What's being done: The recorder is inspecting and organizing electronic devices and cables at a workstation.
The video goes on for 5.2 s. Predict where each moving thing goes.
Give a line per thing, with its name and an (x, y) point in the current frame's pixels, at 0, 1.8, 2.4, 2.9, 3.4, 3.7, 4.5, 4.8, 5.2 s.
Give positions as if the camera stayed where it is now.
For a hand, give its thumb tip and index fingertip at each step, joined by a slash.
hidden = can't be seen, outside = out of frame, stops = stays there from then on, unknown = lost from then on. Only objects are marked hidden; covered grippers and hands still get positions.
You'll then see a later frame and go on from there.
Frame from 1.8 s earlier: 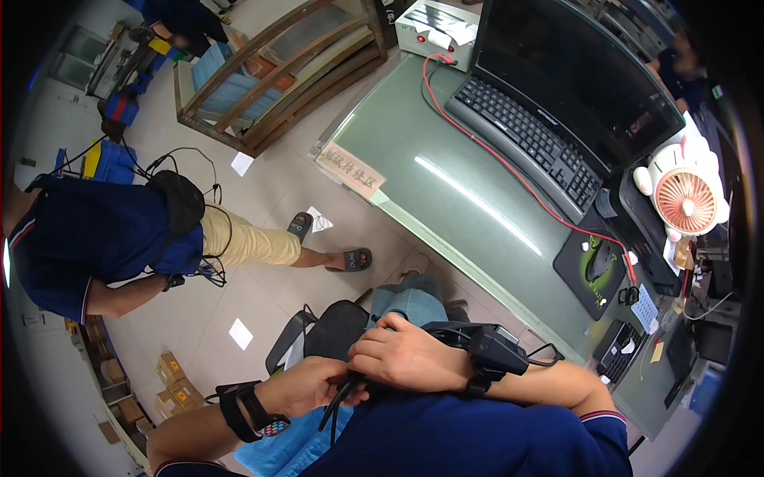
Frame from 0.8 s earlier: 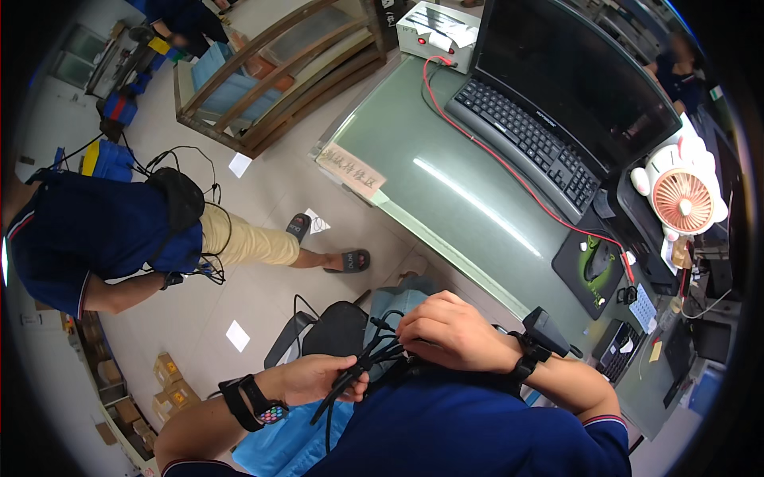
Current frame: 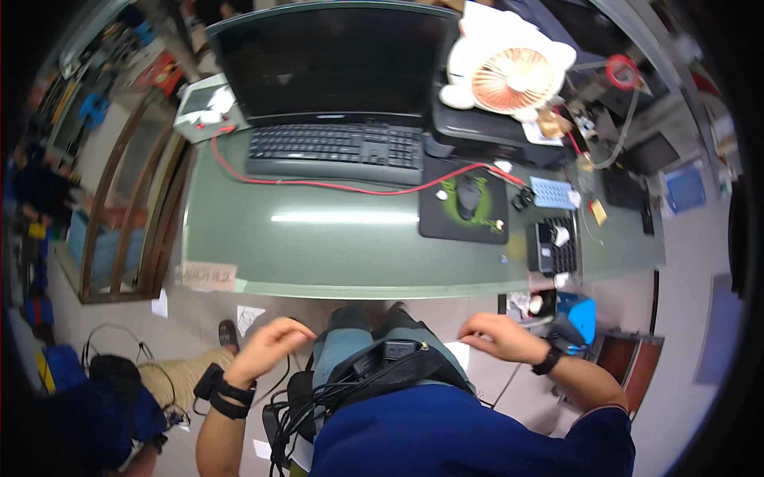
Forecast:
bundle of black cables: (313, 403) (313, 403) (313, 403) (313, 403) (333, 400) (327, 393) hidden hidden (307, 429)
left hand: (296, 342)/(305, 337) (414, 360)/(403, 348) (428, 363)/(416, 374) (387, 366)/(384, 378) (345, 388)/(356, 392) (321, 383)/(331, 385) (346, 393)/(349, 362) (371, 343)/(384, 320) (388, 340)/(384, 334)
right hand: (467, 342)/(465, 336) (423, 355)/(423, 343) (461, 380)/(471, 371) (469, 369)/(479, 361) (462, 350)/(461, 340) (465, 354)/(461, 343) (456, 348)/(450, 326) (446, 329)/(443, 321) (445, 332)/(444, 325)

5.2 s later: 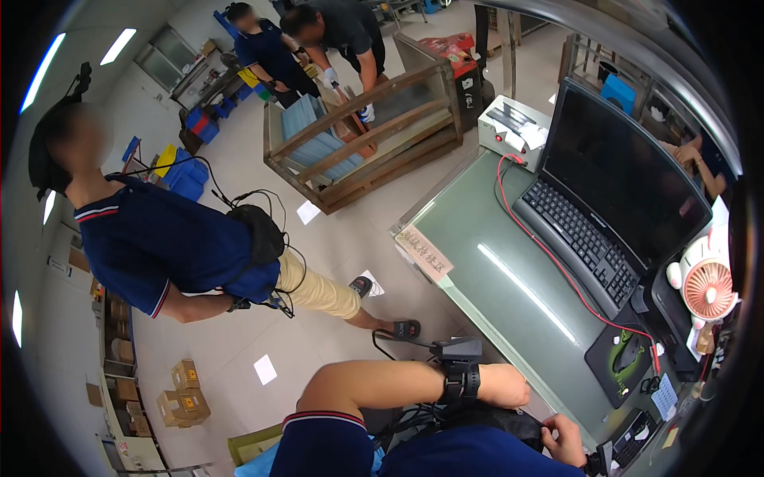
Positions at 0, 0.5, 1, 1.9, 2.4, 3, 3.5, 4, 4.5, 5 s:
bundle of black cables: (412, 421) (412, 421) (415, 419) (378, 429) stops
left hand: (510, 408)/(512, 402) (446, 408)/(458, 404) (431, 406)/(447, 401) (408, 382)/(419, 379) (260, 256)/(280, 258) (245, 311)/(247, 319) (208, 360)/(209, 373) (186, 352)/(185, 363) (182, 349)/(181, 359) (189, 346)/(189, 358)
right hand: (541, 434)/(545, 428) (531, 444)/(536, 438) (539, 444)/(542, 440) (517, 460)/(529, 445) (483, 385)/(488, 375) (435, 334)/(437, 331) (437, 326)/(437, 325) (443, 324)/(444, 326) (450, 332)/(450, 332) (460, 345)/(462, 341)

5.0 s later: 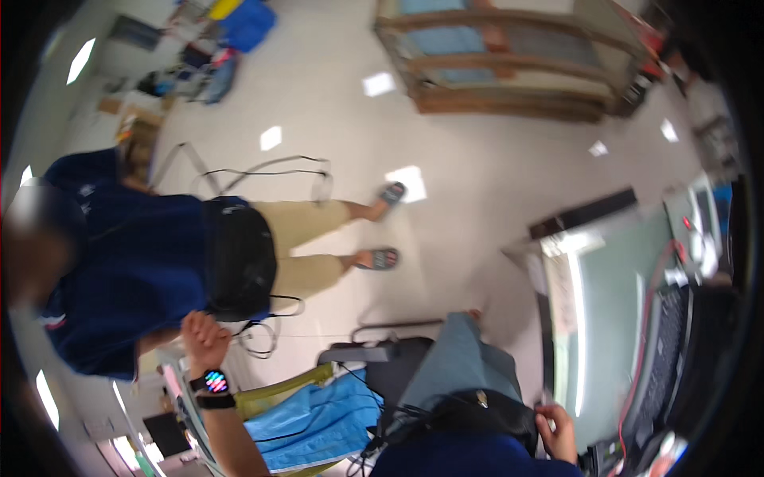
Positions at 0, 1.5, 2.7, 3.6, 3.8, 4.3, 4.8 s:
small black box device: hidden hidden (512, 468) (501, 459) (499, 456) (496, 454) (488, 445)
left hand: (194, 310)/(194, 332) (492, 395)/(490, 383) (482, 465)/outside (508, 450)/(509, 428) (492, 440)/(505, 429) (491, 439)/(502, 421) (486, 428)/(494, 412)
right hand: (536, 418)/(538, 411) (526, 453)/(531, 437) outside outside outside/(512, 475) outside/(522, 470) (483, 472)/(516, 457)

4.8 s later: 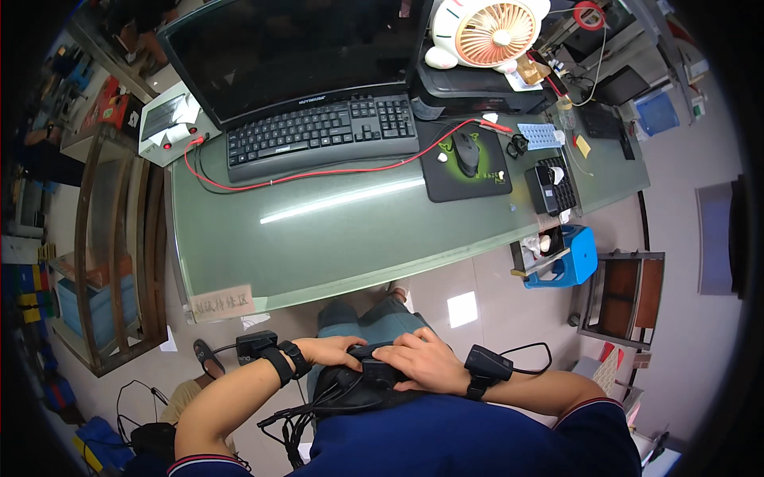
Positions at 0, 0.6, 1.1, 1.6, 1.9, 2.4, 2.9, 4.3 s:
small black box device: (378, 371) (398, 364) (418, 364) (395, 367) (408, 370) (405, 369) (407, 381) (405, 360)
left hand: (359, 372)/(364, 346) (375, 368)/(377, 341) (373, 362)/(379, 348) (370, 364)/(369, 355) (375, 367)/(380, 357) (366, 361)/(371, 331) (368, 361)/(379, 355) (361, 374)/(375, 340)
right hand: (395, 391)/(380, 356) (412, 380)/(410, 349) (434, 380)/(432, 348) (412, 383)/(404, 351) (425, 386)/(424, 351) (422, 385)/(429, 360) (429, 391)/(431, 370) (419, 379)/(426, 347)

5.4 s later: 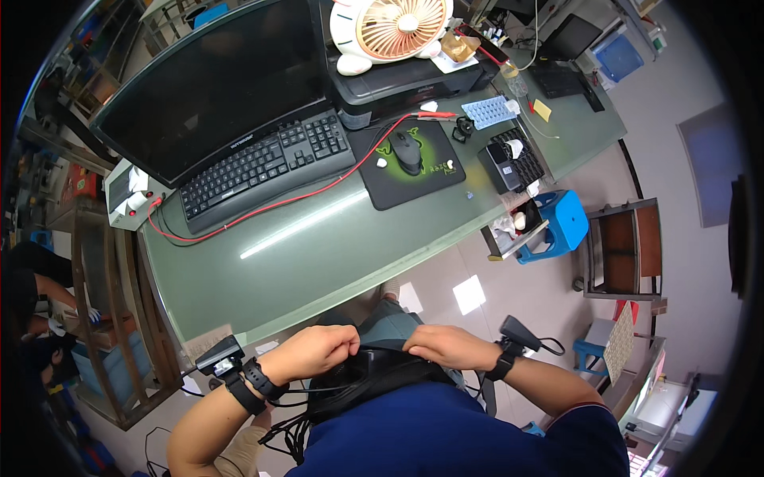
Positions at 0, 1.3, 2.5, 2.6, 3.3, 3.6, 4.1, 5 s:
bundle of black cables: (298, 425) (298, 425) (339, 390) (339, 387) (305, 412) (327, 395) (339, 394) (322, 410)
left hand: (353, 352)/(354, 348) (372, 399)/(364, 361) (351, 395)/(354, 376) (347, 394)/(351, 376) (315, 409)/(315, 397) (332, 409)/(337, 397) (357, 415)/(356, 407) (315, 424)/(315, 413)
right hand: (413, 352)/(410, 347) (397, 345)/(383, 341) (393, 343)/(374, 342) (397, 351)/(376, 352) (381, 384)/(350, 381) (386, 382)/(366, 378) (359, 396)/(357, 389) (348, 380)/(348, 370)

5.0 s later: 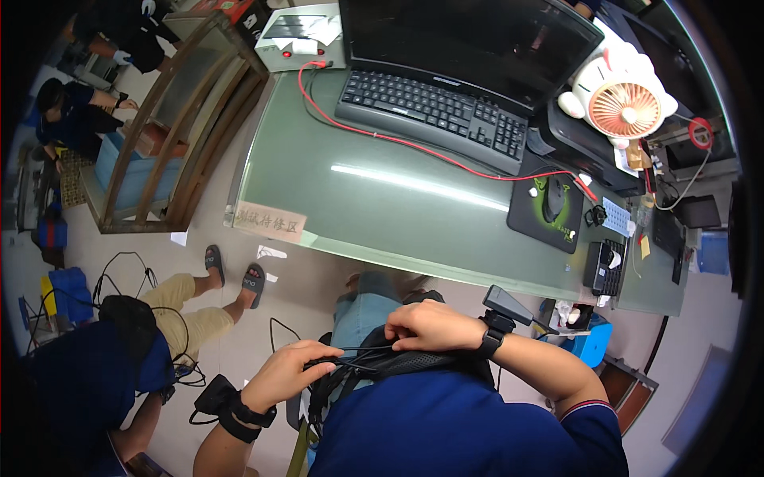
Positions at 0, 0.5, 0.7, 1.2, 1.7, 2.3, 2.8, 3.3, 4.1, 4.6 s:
bundle of black cables: (352, 359) (353, 362) (353, 369) (358, 364) (389, 352) (347, 377) stops
left hand: (335, 368)/(339, 357) (347, 371)/(346, 356) (347, 379)/(346, 356) (355, 371)/(351, 360) (390, 370)/(390, 357) (403, 342)/(400, 333) (414, 342)/(416, 330) (422, 350)/(436, 337) (424, 359)/(435, 340) (440, 354)/(473, 334)
right hand: (396, 347)/(399, 337) (381, 344)/(381, 336) (370, 344)/(375, 339) (366, 340)/(368, 335) (424, 350)/(423, 343) (430, 335)/(432, 325) (463, 350)/(441, 336) (448, 349)/(448, 340) (482, 339)/(468, 338) (505, 357)/(502, 350)

